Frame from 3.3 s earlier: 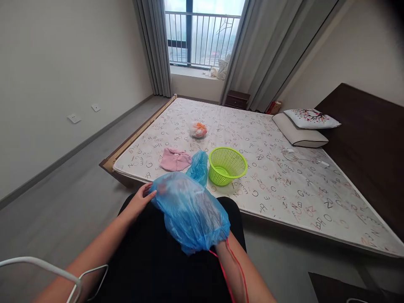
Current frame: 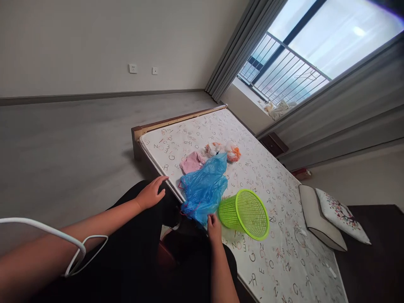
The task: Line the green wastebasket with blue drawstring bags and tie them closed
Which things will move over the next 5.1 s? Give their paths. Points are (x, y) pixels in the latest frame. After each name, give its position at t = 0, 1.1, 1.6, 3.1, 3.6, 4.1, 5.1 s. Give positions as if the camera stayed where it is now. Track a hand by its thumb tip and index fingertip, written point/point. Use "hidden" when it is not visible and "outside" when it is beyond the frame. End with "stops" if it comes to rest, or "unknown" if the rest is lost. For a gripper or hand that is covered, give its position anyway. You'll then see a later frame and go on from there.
blue drawstring bag: (212, 205) hidden (220, 205) (216, 217) (213, 215) (214, 216) (209, 216)
left hand: (163, 190)/(169, 178) (166, 191)/(167, 187) (166, 190)/(166, 190) (194, 232)/(191, 223) (193, 225)/(191, 218) (192, 223)/(191, 223) (193, 225)/(189, 219)

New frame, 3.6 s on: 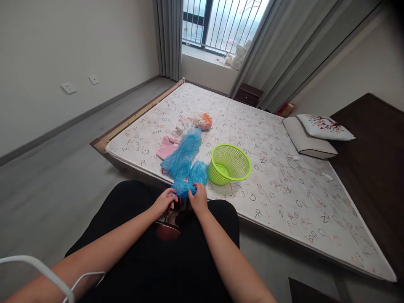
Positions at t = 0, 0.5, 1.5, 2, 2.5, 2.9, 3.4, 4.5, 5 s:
blue drawstring bag: (191, 181) (193, 182) (189, 184) (190, 185) (185, 191) (183, 193) (185, 193) (194, 192) (193, 191)
left hand: (176, 198)/(175, 193) (176, 197)/(178, 197) (178, 197)/(176, 195) (178, 196)/(177, 194) (172, 198)/(175, 188) (167, 188)/(168, 187) (163, 186)/(163, 184) (159, 179)/(159, 179) (160, 179)/(160, 180)
right hand: (191, 191)/(191, 186) (179, 198)/(182, 197) (174, 204)/(179, 196) (183, 198)/(183, 198) (188, 195)/(187, 194) (195, 195)/(195, 192) (201, 189)/(203, 189) (218, 188)/(218, 186) (216, 186)/(216, 184)

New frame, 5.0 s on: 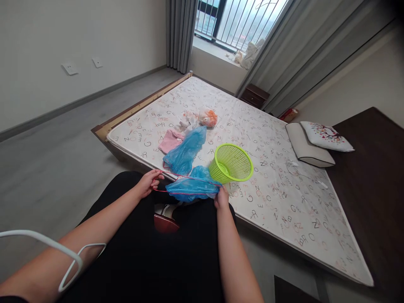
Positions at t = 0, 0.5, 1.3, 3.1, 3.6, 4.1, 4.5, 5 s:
blue drawstring bag: (194, 187) (192, 189) (188, 187) (191, 192) (188, 197) (187, 188) (181, 188) (193, 194)
left hand: (162, 172)/(161, 173) (169, 177)/(167, 177) (174, 185)/(176, 184) (172, 184)/(171, 181) (178, 202)/(176, 196) (165, 177)/(164, 176) (164, 173)/(166, 173) (170, 185)/(170, 184)
right hand: (217, 185)/(217, 182) (213, 185)/(213, 184) (194, 186)/(197, 184) (208, 184)/(209, 184) (201, 191)/(202, 189) (211, 186)/(214, 186) (198, 192)/(200, 190) (216, 184)/(214, 182)

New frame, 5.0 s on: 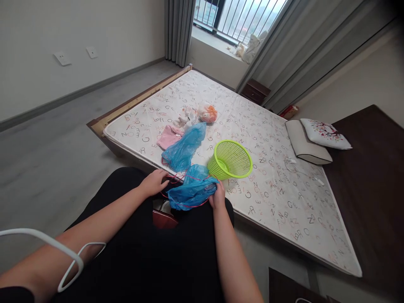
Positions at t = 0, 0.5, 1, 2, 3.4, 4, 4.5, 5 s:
blue drawstring bag: (192, 190) (186, 189) (183, 191) (182, 191) (212, 176) (228, 171) (238, 168) (231, 154)
right hand: (215, 180)/(213, 178) (196, 184)/(195, 185) (202, 203)/(201, 196) (213, 182)/(212, 182) (254, 178)/(248, 174) (230, 185)/(228, 181) (260, 187)/(258, 184) unknown

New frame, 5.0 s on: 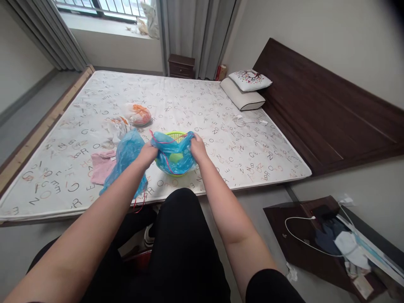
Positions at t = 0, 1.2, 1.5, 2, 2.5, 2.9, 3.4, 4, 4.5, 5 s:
blue drawstring bag: (173, 152) (176, 154) (175, 159) (173, 161) (169, 173) (165, 178) (164, 184) (162, 177) (158, 181) (156, 182)
green wastebasket: (177, 155) (177, 155) (177, 155) (177, 155) (170, 168) (167, 176) (164, 184) (163, 177) (161, 180) (159, 181)
left hand: (162, 145)/(163, 144) (153, 151)/(153, 150) (147, 154)/(145, 154) (149, 162)/(148, 153) (144, 160)/(145, 157) (139, 160)/(141, 161) (143, 161)/(146, 162) (139, 167)/(137, 166) (130, 181)/(131, 179) (127, 194)/(133, 193)

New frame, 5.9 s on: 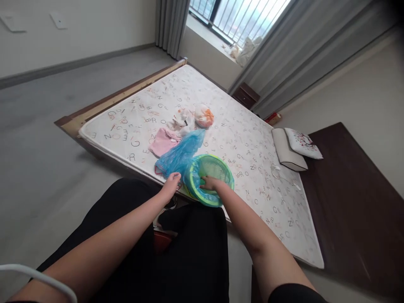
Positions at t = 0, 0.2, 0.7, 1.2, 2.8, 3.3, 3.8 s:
green wastebasket: (208, 181) (207, 181) (205, 183) (203, 184) (201, 181) (199, 183) (205, 181)
white and orange plastic bag: (184, 120) (184, 120) (184, 120) (184, 120) (222, 111) (221, 179) (208, 179)

